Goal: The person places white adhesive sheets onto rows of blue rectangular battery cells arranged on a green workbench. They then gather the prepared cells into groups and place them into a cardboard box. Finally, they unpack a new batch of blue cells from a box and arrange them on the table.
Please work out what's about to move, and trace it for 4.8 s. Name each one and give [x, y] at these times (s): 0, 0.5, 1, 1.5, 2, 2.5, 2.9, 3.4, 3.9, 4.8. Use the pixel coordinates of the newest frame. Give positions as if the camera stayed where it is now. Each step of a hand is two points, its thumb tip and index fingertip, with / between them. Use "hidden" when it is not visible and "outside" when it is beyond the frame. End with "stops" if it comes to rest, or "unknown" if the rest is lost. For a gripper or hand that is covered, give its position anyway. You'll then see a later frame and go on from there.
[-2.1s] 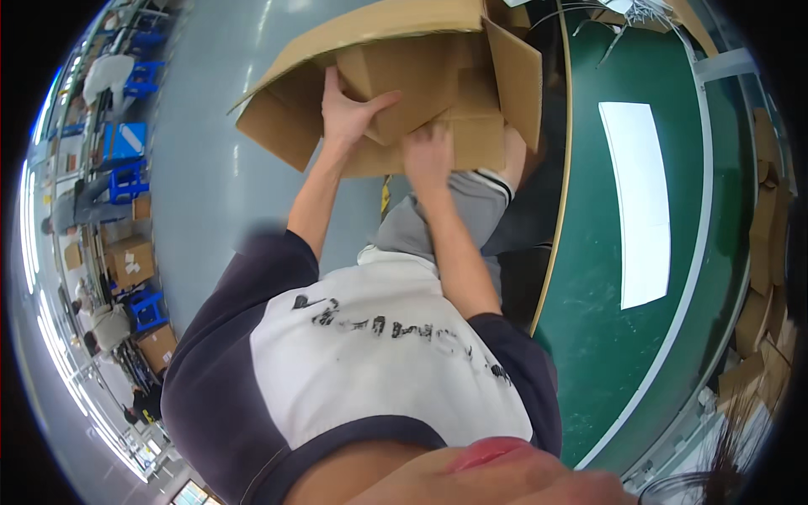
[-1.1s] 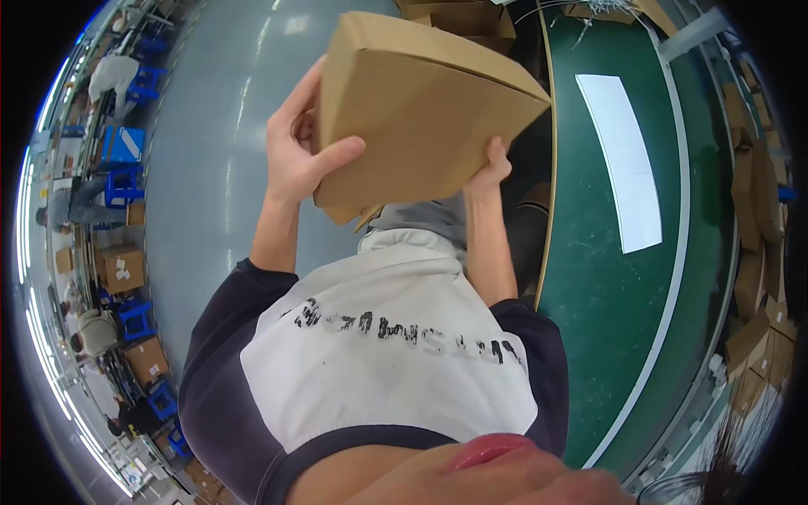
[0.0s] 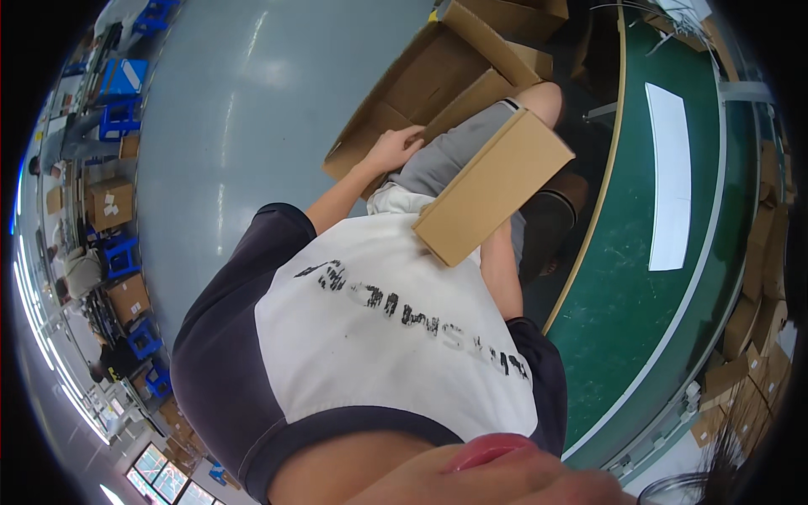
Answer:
large open cardboard carton: [423, 95] [281, 135] [346, 132] stops
small lidded cardboard box: [492, 187] [538, 186] [528, 183] [464, 161] [566, 409] [575, 452] [620, 348] [632, 346] [700, 326] [744, 255]
batch of blue battery cells: hidden hidden hidden hidden hidden [532, 433] [550, 409] [576, 371] [621, 335] [621, 335]
left hand: [418, 139]/[417, 131] [228, 128]/[224, 125] [398, 130]/[406, 120] [341, 110]/[383, 98] [583, 375]/[609, 355] [618, 443]/[626, 429] [688, 187]/[688, 180] [569, 310]/[636, 293] [712, 265]/[755, 208] [754, 210]/[753, 219]
right hand: [527, 172]/[513, 148] [529, 168]/[521, 144] [544, 170]/[527, 143] [502, 229]/[543, 185] [529, 438]/[546, 421] [534, 488]/[536, 472] [585, 342]/[622, 350] [592, 377]/[617, 396] [666, 390]/[696, 412] [629, 369]/[628, 365]

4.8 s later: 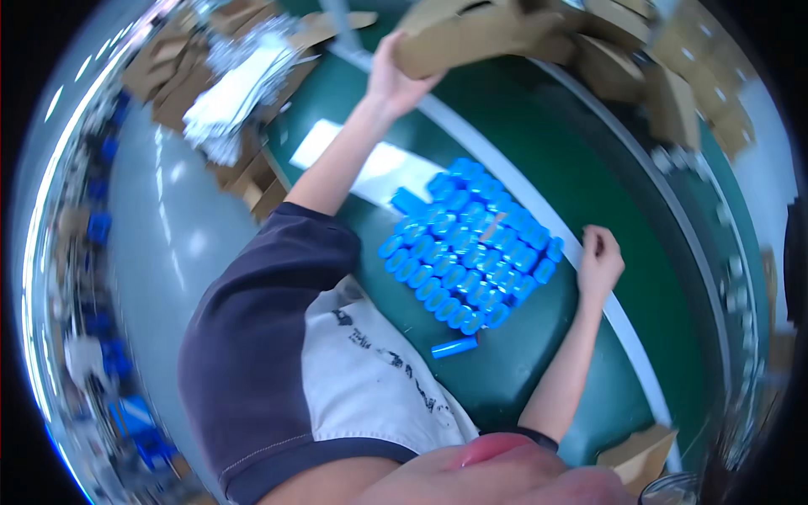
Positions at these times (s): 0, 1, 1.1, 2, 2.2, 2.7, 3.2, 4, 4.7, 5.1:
small lidded cardboard box: [473, 38] [245, 183] [241, 170] hidden hidden hidden hidden hidden hidden hidden
white adhesive sheet: [372, 168] [372, 168] [372, 168] [372, 168] [372, 168] [372, 168] [323, 177] [255, 190] stops
batch of blue battery cells: [471, 246] [471, 246] [471, 246] [471, 246] [471, 246] [471, 246] [474, 250] [429, 213] [367, 127] [352, 137]
left hand: [392, 32]/[419, 27] [235, 212]/[244, 210] [242, 197]/[254, 194] [445, 391]/[462, 393] [409, 237]/[417, 227] [415, 225]/[422, 191] [339, 214]/[339, 178] [466, 317]/[486, 306] [394, 225]/[406, 191] [392, 213]/[397, 184]
right hand: [590, 229]/[588, 229] [603, 225]/[612, 216] [605, 232]/[615, 219] [598, 270]/[596, 243] [598, 283]/[591, 262] [593, 282]/[584, 263] [582, 281]/[581, 261] [511, 147]/[491, 143] [484, 73]/[463, 76] [413, 171]/[408, 130]

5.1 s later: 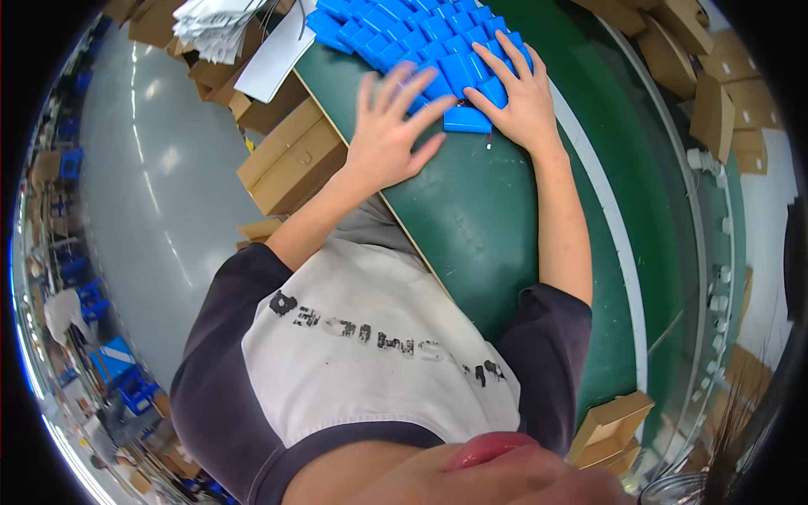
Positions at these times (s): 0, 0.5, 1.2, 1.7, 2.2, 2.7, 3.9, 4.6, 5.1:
row of blue battery cells: hidden [508, 134] [500, 176] [519, 183] [515, 185] [524, 196] [488, 201] [491, 202] [508, 221]
left hand: [437, 133]/[453, 103] [459, 155]/[455, 110] [446, 213]/[462, 174] [497, 226]/[514, 173] [513, 151]/[532, 115] [533, 168]/[549, 159] [398, 144]/[405, 125] [417, 189]/[453, 163] [465, 219]/[506, 183]
right hand: [468, 91]/[474, 47] [500, 144]/[516, 105] [514, 218]/[515, 181] [522, 238]/[536, 174] [473, 235]/[465, 192] [456, 228]/[452, 196] [545, 272]/[570, 231] [546, 272]/[570, 232] [516, 270]/[556, 224]

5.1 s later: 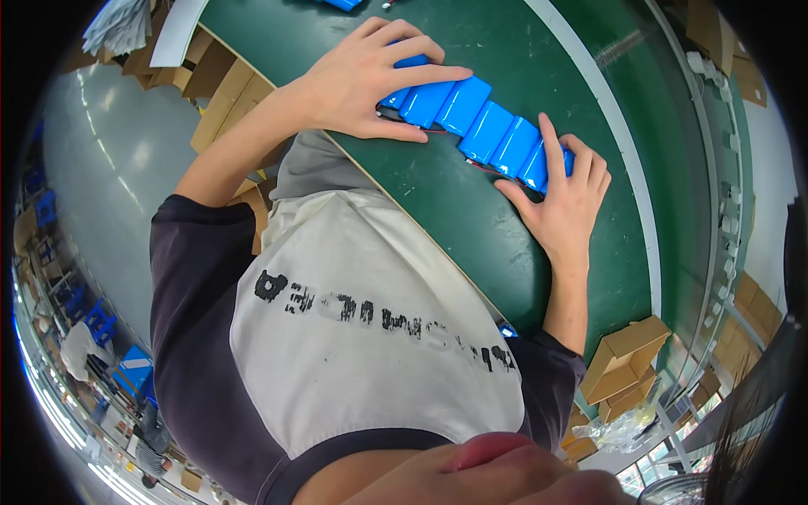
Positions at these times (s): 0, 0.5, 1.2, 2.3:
row of blue battery cells: [477, 122] [534, 158] [600, 164] [616, 189]
left hand: [422, 127]/[466, 75] [492, 148]/[542, 119] [581, 184]/[621, 153] [591, 182]/[628, 159]
right hand: [498, 181]/[540, 122] [538, 208]/[581, 168] [589, 207]/[628, 187] [608, 232]/[645, 215]

